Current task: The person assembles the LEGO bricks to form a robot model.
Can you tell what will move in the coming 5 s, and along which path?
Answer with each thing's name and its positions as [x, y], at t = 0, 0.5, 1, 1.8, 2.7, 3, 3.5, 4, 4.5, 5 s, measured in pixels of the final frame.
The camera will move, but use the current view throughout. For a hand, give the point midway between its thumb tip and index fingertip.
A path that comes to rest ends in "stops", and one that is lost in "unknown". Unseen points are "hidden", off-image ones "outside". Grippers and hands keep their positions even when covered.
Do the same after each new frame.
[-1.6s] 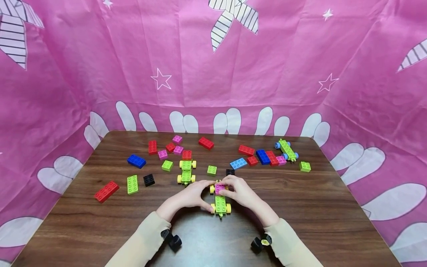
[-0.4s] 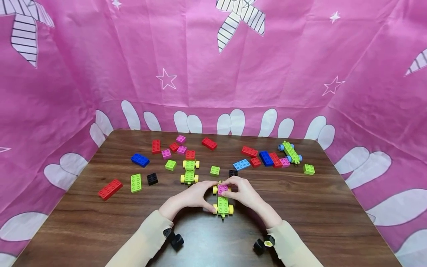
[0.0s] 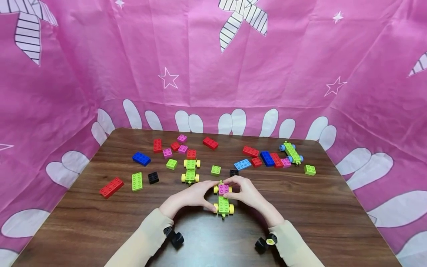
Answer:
long lime green brick: [137, 181] [137, 181] [137, 181] [137, 181] [137, 180] [138, 181] [139, 181] [143, 176] [165, 172] [192, 171]
left hand: [222, 197] [219, 196] [200, 180] [151, 175] [143, 182] [142, 182] [143, 182] [148, 176] [170, 172] [198, 172]

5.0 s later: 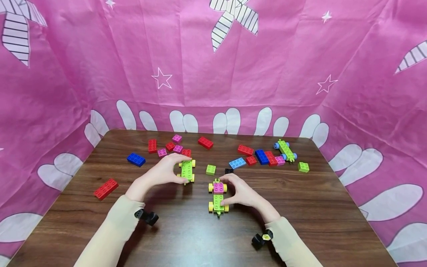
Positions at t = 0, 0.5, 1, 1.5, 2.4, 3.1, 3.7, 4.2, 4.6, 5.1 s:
long lime green brick: [186, 171] [207, 176] [216, 184] [218, 186] stops
left hand: [193, 171] [213, 177] [223, 186] [225, 188] stops

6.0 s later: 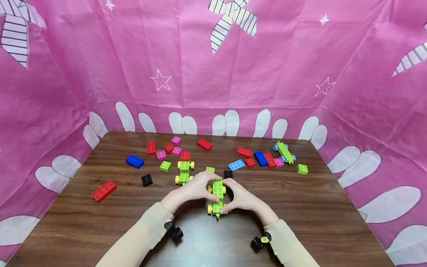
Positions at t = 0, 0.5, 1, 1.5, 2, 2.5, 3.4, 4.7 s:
right hand: [223, 198] [223, 199] [224, 197] [236, 187] [252, 174] [257, 166] stops

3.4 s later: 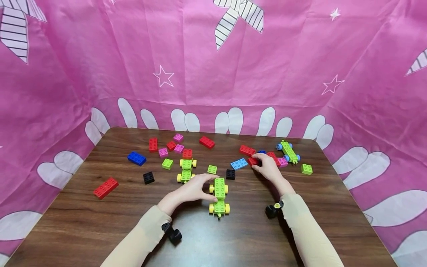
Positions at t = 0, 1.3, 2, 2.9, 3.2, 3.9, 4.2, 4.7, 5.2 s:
red square brick: [253, 161] [254, 165] [254, 164] [228, 168] [223, 174] [220, 178] stops
right hand: [258, 162] [258, 165] [257, 164] [229, 170] [224, 175] [222, 181] stops

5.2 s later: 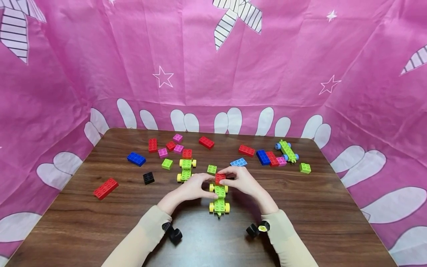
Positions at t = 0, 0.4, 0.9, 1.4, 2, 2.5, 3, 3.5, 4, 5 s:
lime green car base with yellow wheels: [219, 202] [219, 201] [219, 202] [219, 202] [219, 202] [219, 202] [219, 202] [220, 202] [227, 202] [254, 194]
long lime green brick: [220, 189] [220, 189] [220, 189] [219, 189] [220, 189] [219, 189] [219, 189] [221, 189] [229, 189] [255, 181]
red square brick: [220, 179] [220, 179] [221, 179] [220, 180] [220, 180] [220, 179] [220, 179] [221, 179] [229, 179] [255, 171]
right hand: [222, 179] [222, 179] [222, 180] [222, 181] [222, 181] [222, 180] [225, 180] [226, 181] [234, 181] [262, 172]

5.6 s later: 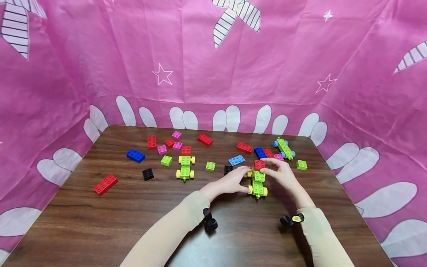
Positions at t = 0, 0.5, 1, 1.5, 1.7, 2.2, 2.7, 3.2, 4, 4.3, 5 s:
left hand: [257, 181] [259, 181] [259, 178] [259, 176] [259, 173] [249, 160] [246, 160] [244, 160] [243, 161] [242, 161] [242, 154]
right hand: [266, 165] [267, 163] [268, 162] [269, 162] [269, 161] [268, 160] [268, 161] [267, 161] [268, 161] [268, 161] [271, 155]

